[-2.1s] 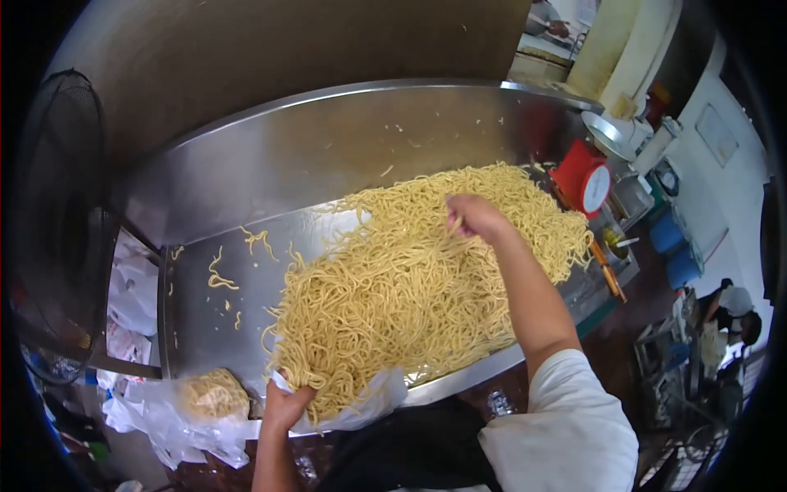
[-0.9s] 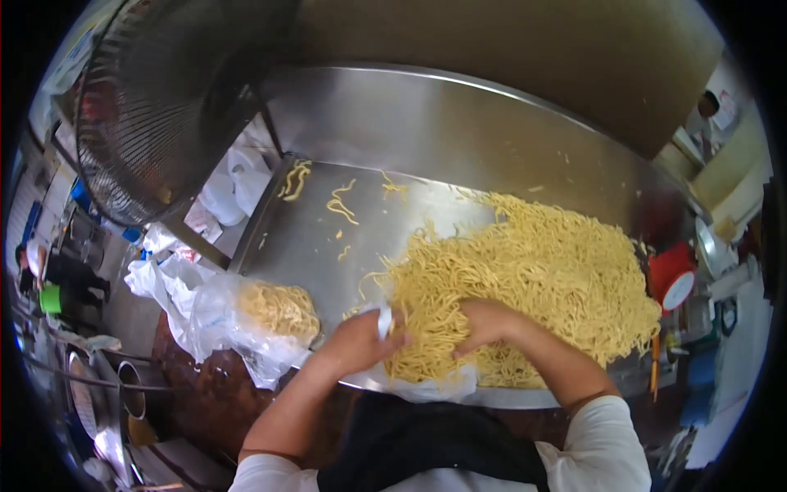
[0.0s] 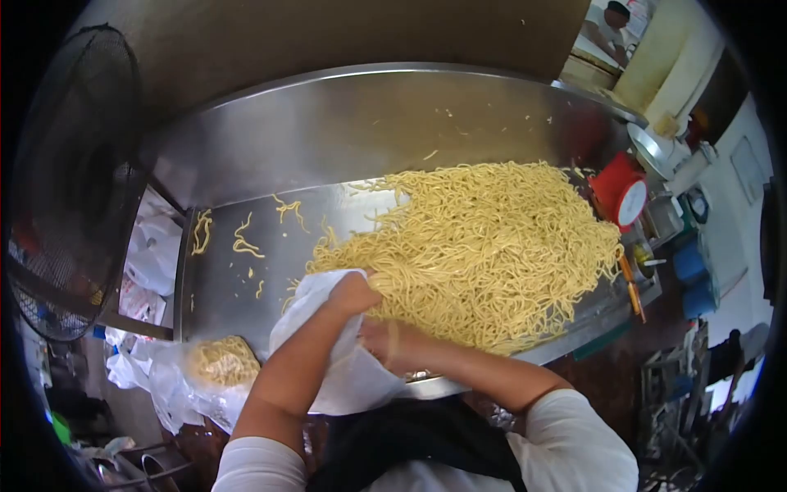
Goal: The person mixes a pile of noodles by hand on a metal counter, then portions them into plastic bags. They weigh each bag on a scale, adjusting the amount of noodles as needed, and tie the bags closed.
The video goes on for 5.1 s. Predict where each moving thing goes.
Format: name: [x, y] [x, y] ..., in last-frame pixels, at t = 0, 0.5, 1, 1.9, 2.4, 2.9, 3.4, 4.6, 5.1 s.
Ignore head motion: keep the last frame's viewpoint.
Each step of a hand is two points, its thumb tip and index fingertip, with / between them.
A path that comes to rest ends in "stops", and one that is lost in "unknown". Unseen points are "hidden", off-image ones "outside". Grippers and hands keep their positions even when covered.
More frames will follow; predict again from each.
white plastic bag: [338, 357] [366, 381] [337, 389] [323, 383] [295, 401] [319, 340] [346, 389] [298, 383] [303, 367]
pile of yellow noodles: [480, 252] [509, 248] [473, 268] [468, 254] [492, 263] [488, 260] [498, 252] [471, 260] [479, 258]
left hand: [379, 307]/[371, 283] [381, 355]/[399, 311] [289, 386]/[298, 363] [286, 375]/[277, 352] [320, 356]/[309, 269] [392, 308]/[387, 290] [304, 361]/[318, 325] [251, 366]/[252, 361] [269, 368]/[277, 338]
right hand: [372, 355]/[364, 336] [466, 188]/[464, 184] [522, 162]/[531, 156] [377, 350]/[365, 330] [267, 370]/[264, 359] [353, 368]/[351, 360] [434, 217]/[431, 210] [361, 302]/[350, 256] [345, 371]/[345, 340]

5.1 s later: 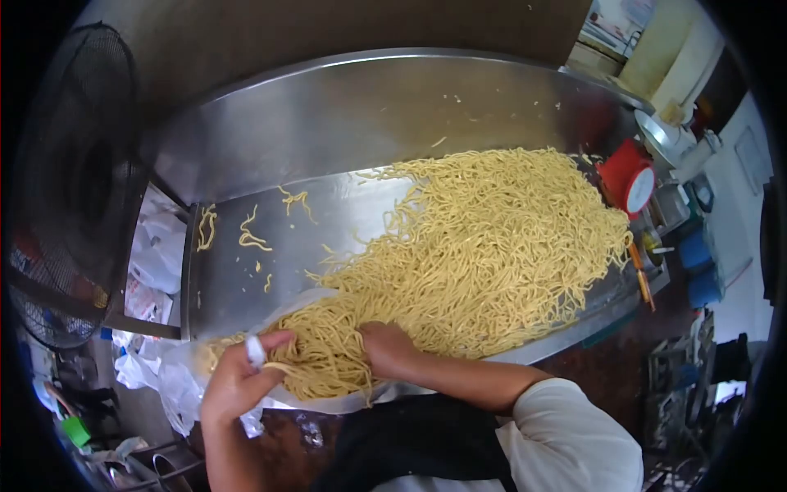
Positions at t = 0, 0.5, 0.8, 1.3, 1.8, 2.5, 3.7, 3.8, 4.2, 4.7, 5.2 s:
white plastic bag: [317, 363] [326, 381] [330, 328] [375, 347] [374, 359] [338, 364] [336, 382] [322, 393] [318, 330] [361, 329] [355, 342]
pile of yellow noodles: [492, 246] [495, 253] [497, 248] [522, 227] [501, 238] [478, 246] [501, 244] [498, 250] [502, 246] [522, 234] [508, 242]
left hand: [282, 366]/[289, 334] [330, 323]/[332, 290] [415, 325]/[407, 293] [410, 298]/[413, 261] [389, 333]/[397, 321] [302, 372]/[296, 356] [263, 327]/[302, 305] [247, 345]/[302, 295] [418, 336]/[410, 295] [427, 305]/[441, 262] [382, 328]/[391, 322]
right hand: [359, 365]/[358, 333] [267, 368]/[263, 353] [320, 376]/[316, 358] [438, 277]/[428, 245] [516, 171]/[509, 166] [544, 182]/[539, 177] [361, 331]/[346, 312] [284, 361]/[269, 342] [319, 374]/[312, 355] [443, 282]/[443, 242] [531, 163]/[519, 159]

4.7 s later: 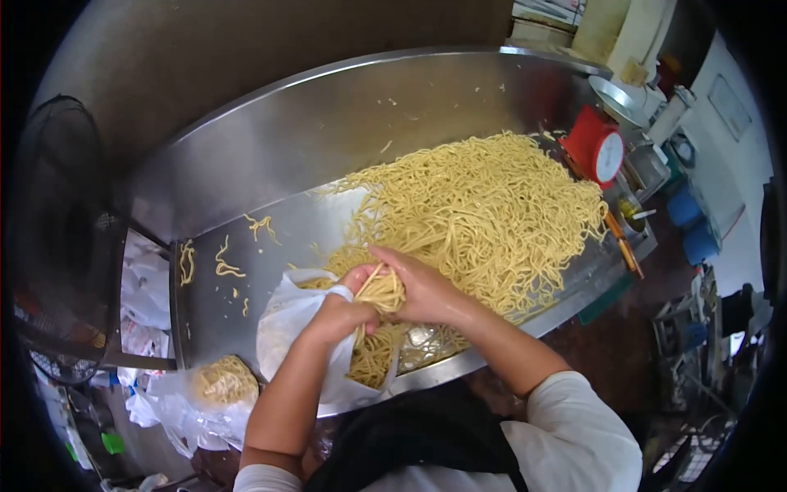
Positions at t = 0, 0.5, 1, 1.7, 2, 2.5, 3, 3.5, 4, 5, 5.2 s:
white plastic bag: [314, 338] [311, 351] [302, 359] [296, 352] [303, 358] [318, 357] [309, 350] [304, 353] [310, 349] [251, 376] [272, 368]
pile of yellow noodles: [473, 224] [459, 236] [442, 236] [460, 228] [452, 238] [462, 226] [453, 239] [443, 238] [446, 230] stops
left hand: [374, 309]/[384, 265] [333, 335]/[342, 329] [265, 380]/[260, 379] [234, 363]/[240, 346] [327, 349]/[327, 294] [301, 317]/[298, 301] [287, 373]/[284, 357] [274, 379]/[265, 374] [260, 373]/[253, 352] [174, 396]/[200, 381] [170, 391]/[192, 379]
right hand: [386, 285]/[377, 246] [470, 151]/[458, 150] [480, 183]/[483, 176] [401, 352]/[393, 334] [326, 317]/[316, 302] [399, 306]/[397, 297] [453, 223]/[452, 215] [496, 190]/[496, 176] [487, 202]/[502, 183] [286, 311]/[288, 300] [329, 326]/[352, 313]

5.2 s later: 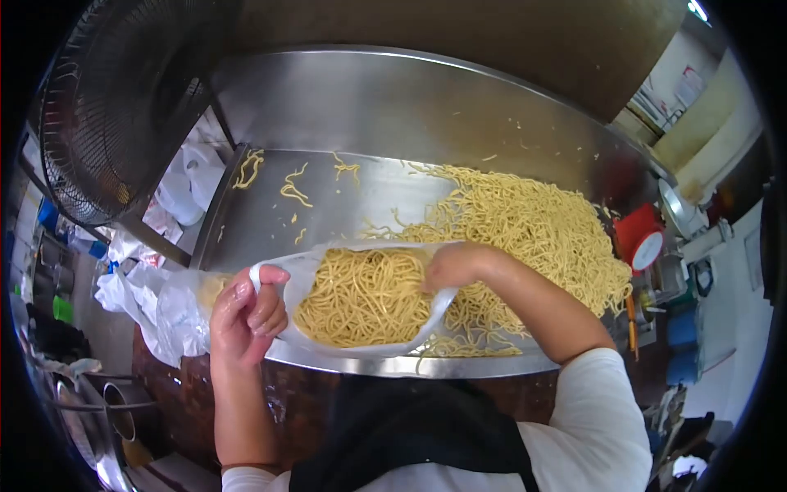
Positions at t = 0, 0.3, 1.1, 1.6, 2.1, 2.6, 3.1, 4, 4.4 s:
white plastic bag: [359, 299] [367, 300] [383, 290] [387, 279] [379, 284] [377, 284] [380, 278] [374, 286] [350, 292]
single long noodle strand: hidden hidden hidden hidden hidden hidden hidden [486, 132] [294, 125]
left hand: [239, 278]/[279, 274] [228, 251]/[268, 247] [246, 289]/[271, 286] [300, 324]/[307, 317] [298, 317]/[307, 308] [300, 324]/[310, 314] [310, 310]/[315, 307] [286, 313]/[297, 308] [302, 328]/[312, 318]
right hand: [415, 282]/[431, 281] [471, 315]/[481, 312] [477, 204]/[475, 198] [456, 182]/[456, 181] [445, 147]/[441, 146] [378, 138]/[379, 133] [465, 189]/[466, 189] [500, 61]/[491, 69] [290, 30]/[280, 44]

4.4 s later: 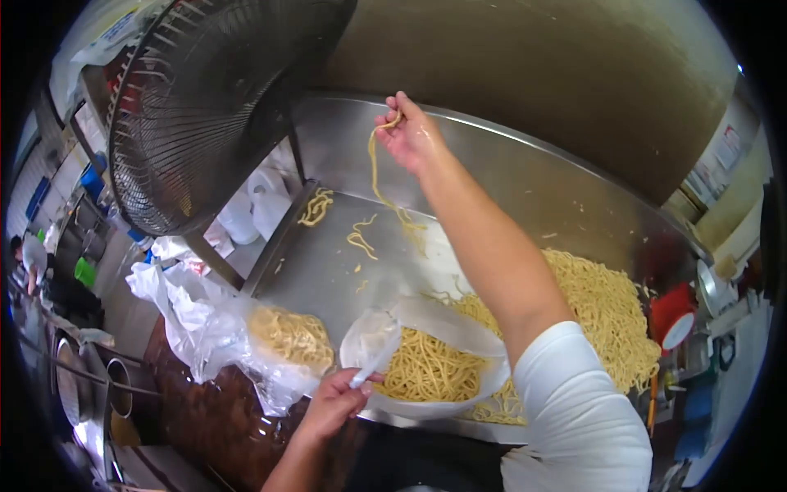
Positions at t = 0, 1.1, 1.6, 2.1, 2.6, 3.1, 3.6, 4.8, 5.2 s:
white plastic bag: [422, 359] [408, 353] [447, 378] [639, 381] [716, 307] [713, 278] [719, 287] stops
pile of yellow noodles: [578, 322] [578, 322] [578, 322] [578, 322] [578, 322] [578, 322] [578, 322] [532, 324] [530, 331]
single long noodle strand: [375, 178] [352, 217] stops
left hand: [369, 385]/[380, 377] [474, 382]/[473, 377] [452, 393]/[451, 404] [720, 312]/[706, 305] unknown
right hand: [397, 89]/[385, 102] [472, 388]/[471, 373] [595, 444]/[591, 435] [631, 415]/[624, 404] [725, 357]/[714, 342] [731, 315]/[723, 308] [729, 353]/[725, 342] [605, 367]/[608, 348] [581, 344]/[577, 336]

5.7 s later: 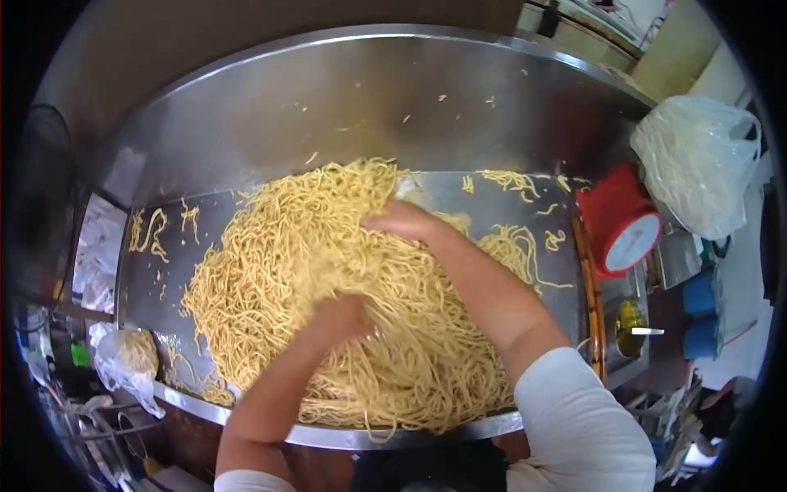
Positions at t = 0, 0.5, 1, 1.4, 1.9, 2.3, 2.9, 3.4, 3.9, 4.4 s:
pile of yellow noodles: [338, 295] [322, 290] [323, 289] [326, 295] [333, 303] [321, 288] stops
left hand: [373, 327]/[358, 307] [328, 329]/[316, 310] [372, 352]/[352, 314] [415, 320]/[403, 318] [406, 294]/[399, 257] [289, 364]/[258, 342] [293, 351]/[284, 372] [462, 365]/[429, 376] [606, 379]/[592, 373] [650, 460]/[628, 482]
right hand: [372, 226]/[391, 203] [387, 273]/[383, 255] [485, 282]/[493, 260] [482, 282]/[483, 257] [492, 232]/[492, 194] [469, 391]/[469, 371] [509, 399]/[502, 377] [556, 372]/[547, 353] [547, 370]/[541, 345] [512, 372]/[506, 358]

